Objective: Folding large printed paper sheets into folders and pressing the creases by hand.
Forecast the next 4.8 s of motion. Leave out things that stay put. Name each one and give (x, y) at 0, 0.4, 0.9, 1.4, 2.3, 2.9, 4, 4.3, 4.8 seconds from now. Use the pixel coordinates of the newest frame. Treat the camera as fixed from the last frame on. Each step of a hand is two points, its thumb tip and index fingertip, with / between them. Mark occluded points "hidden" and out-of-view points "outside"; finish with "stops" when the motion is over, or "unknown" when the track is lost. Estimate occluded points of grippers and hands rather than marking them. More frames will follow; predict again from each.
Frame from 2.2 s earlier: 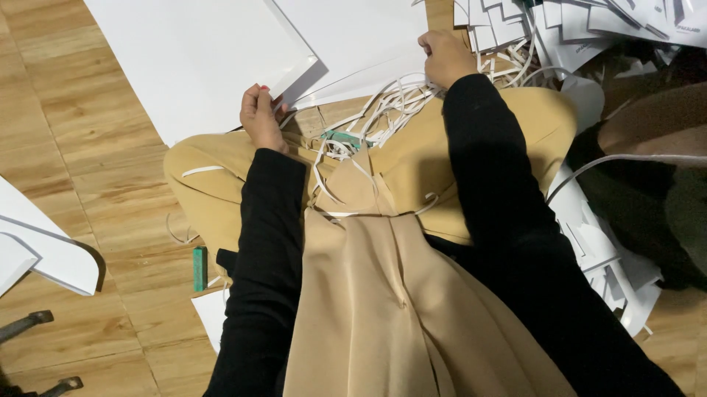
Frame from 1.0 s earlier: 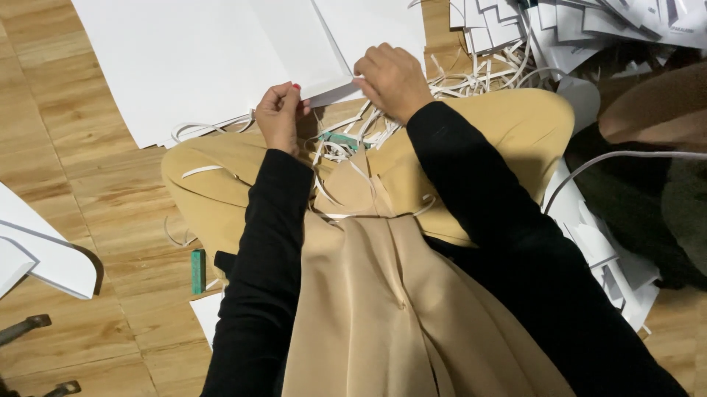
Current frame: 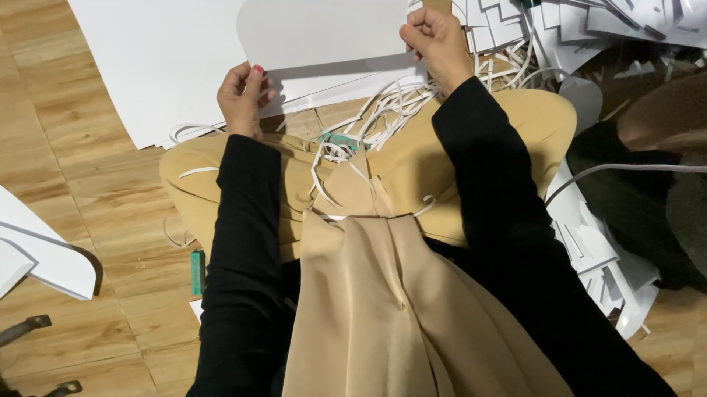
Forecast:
white rounded paper pocket flap: (323, 31) (328, 41) (326, 50) stops
left hand: (257, 70)/(255, 64) (265, 82)/(260, 78) (265, 94)/(262, 87) (267, 98)/(262, 90) stops
right hand: (403, 30)/(404, 32) (401, 36)/(404, 30) (395, 49)/(396, 45) stops

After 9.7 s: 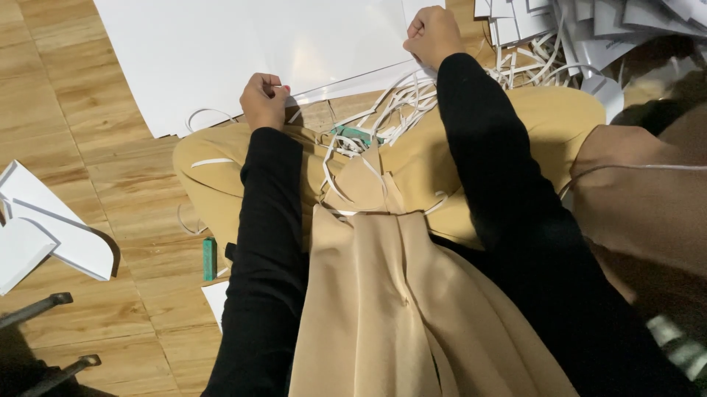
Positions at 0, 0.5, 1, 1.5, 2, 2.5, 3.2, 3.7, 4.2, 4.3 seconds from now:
left hand: (283, 90)/(278, 85) (282, 89)/(276, 85) (337, 97)/(328, 52) (355, 109)/(330, 63) (352, 104)/(333, 61) (340, 94)/(331, 55) (353, 117)/(321, 61) (337, 116)/(288, 78) (380, 112)/(383, 61) (384, 114)/(383, 61)
right hand: (413, 42)/(413, 37) (410, 42)/(417, 42) (350, 84)/(347, 43) (368, 74)/(397, 7) (373, 100)/(385, 53) (375, 94)/(390, 47) (398, 104)/(380, 61) (427, 95)/(424, 54) (427, 74)/(424, 27) (430, 68)/(424, 19)

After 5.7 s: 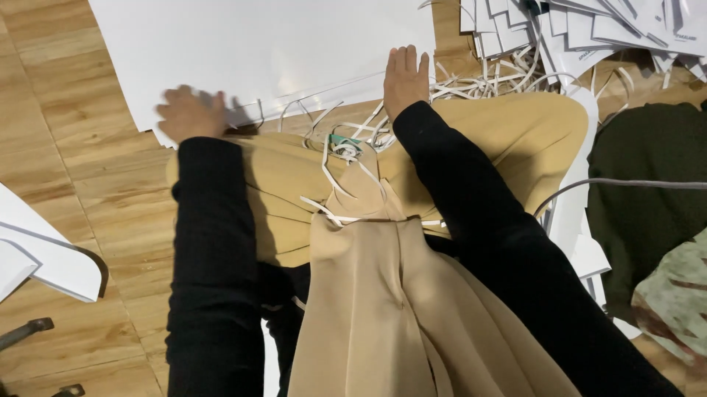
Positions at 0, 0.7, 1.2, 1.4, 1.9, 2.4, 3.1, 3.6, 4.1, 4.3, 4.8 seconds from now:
printed white folder sheet with teal and gold swoosh: (260, 50) (298, 40) (322, 14) (318, 12) outside outside outside (312, 23) (311, 61) (311, 61) (313, 46)
left hand: (222, 97)/(186, 100) (200, 26)/outside (300, 61)/(258, 35) (301, 61)/(259, 36) (293, 25)/outside outside (321, 116)/(281, 91) (315, 122)/(273, 97) (331, 140)/(311, 144) (323, 140)/(309, 137) (281, 97)/(255, 93)
right hand: (397, 80)/(398, 49) (397, 79)/(400, 49) (421, 58)/(413, 48) (365, 36)/outside (326, 56)/(335, 12) (328, 57)/(339, 7) (331, 54)/(341, 18) (347, 139)/(347, 118) (347, 146)/(354, 150) (349, 148)/(354, 146) (365, 114)/(356, 115)

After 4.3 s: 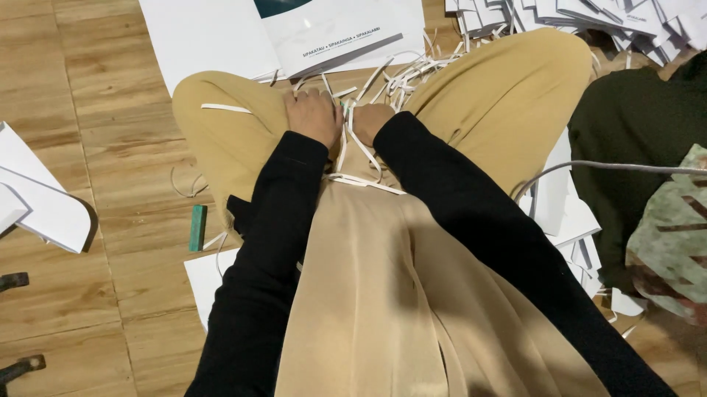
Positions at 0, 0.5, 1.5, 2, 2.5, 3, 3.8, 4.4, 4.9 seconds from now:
printed white folder sheet with teal and gold swoosh: (329, 26) (329, 18) outside outside outside outside hidden hidden hidden
bunch of thin white paper strips: (351, 124) (351, 124) (351, 124) (362, 106) (363, 106) (368, 102) (345, 106) (351, 104) (370, 92)
left hand: (337, 108)/(323, 105) (294, 68)/(268, 64) (321, 71)/(324, 84) (350, 117)/(352, 100) (347, 124)/(342, 95) (354, 102)/(351, 92) (184, 69)/(162, 65) (225, 70)/(211, 61) (364, 116)/(344, 124)
right hand: (359, 122)/(363, 122) (381, 82)/(371, 83) (379, 48)/(382, 52) outside outside (386, 69)/(380, 57) (350, 87)/(341, 82) (385, 126)/(367, 104) (403, 80)/(391, 70)

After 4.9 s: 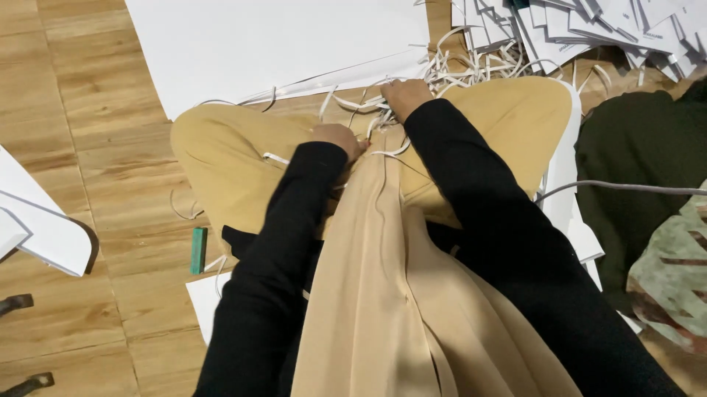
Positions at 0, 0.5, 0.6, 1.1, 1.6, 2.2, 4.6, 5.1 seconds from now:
bunch of thin white paper strips: (370, 112) (377, 111) (375, 109) (369, 117) (356, 113) (346, 122) (349, 115) (349, 111)
left hand: (364, 138)/(344, 144) (383, 149)/(380, 150) (380, 151)/(374, 153) (369, 131)/(345, 143) (196, 77)/(174, 66) (192, 90)/(156, 78) (346, 135)/(333, 136) (348, 134)/(333, 136)
right hand: (402, 100)/(391, 90) (404, 108)/(392, 91) (403, 108)/(391, 91) (406, 107)/(398, 99) (403, 106)/(387, 94) (408, 73)/(418, 40) outside (422, 54)/(422, 21)

